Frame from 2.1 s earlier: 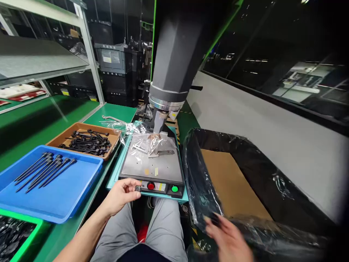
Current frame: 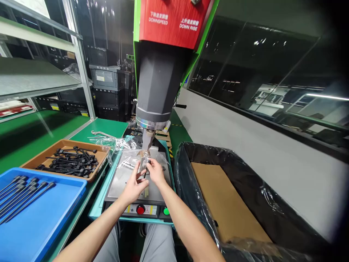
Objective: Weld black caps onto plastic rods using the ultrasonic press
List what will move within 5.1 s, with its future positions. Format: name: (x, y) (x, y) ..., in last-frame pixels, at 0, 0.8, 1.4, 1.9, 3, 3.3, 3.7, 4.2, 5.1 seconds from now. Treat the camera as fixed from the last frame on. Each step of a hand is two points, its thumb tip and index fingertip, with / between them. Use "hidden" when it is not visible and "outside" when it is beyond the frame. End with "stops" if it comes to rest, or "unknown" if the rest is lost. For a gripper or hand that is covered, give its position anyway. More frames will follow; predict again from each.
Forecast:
black plastic rod: (146, 168) (144, 160) stops
small black cap: (149, 161) (146, 153) stops
left hand: (148, 180)/(138, 162) (147, 176)/(140, 157) (149, 177)/(143, 159) (152, 180)/(145, 162) (154, 194)/(148, 173) (144, 185)/(148, 182) (136, 165)/(138, 161) (135, 176)/(137, 173) (111, 205)/(106, 197)
right hand: (148, 164)/(147, 159) (144, 154)/(145, 151) (155, 153)/(152, 149) (155, 149)/(157, 151) (153, 149)/(156, 151) (155, 149)/(156, 151) (156, 150)/(154, 154) (152, 154)/(154, 154) (170, 213)/(176, 199)

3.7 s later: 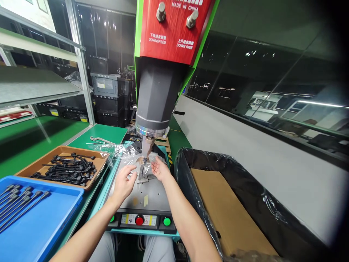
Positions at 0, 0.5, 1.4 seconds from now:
left hand: (136, 172)/(138, 168) (134, 183)/(136, 181) (109, 215)/(104, 206)
right hand: (155, 156)/(154, 160) (151, 160)/(154, 161) (170, 223)/(177, 208)

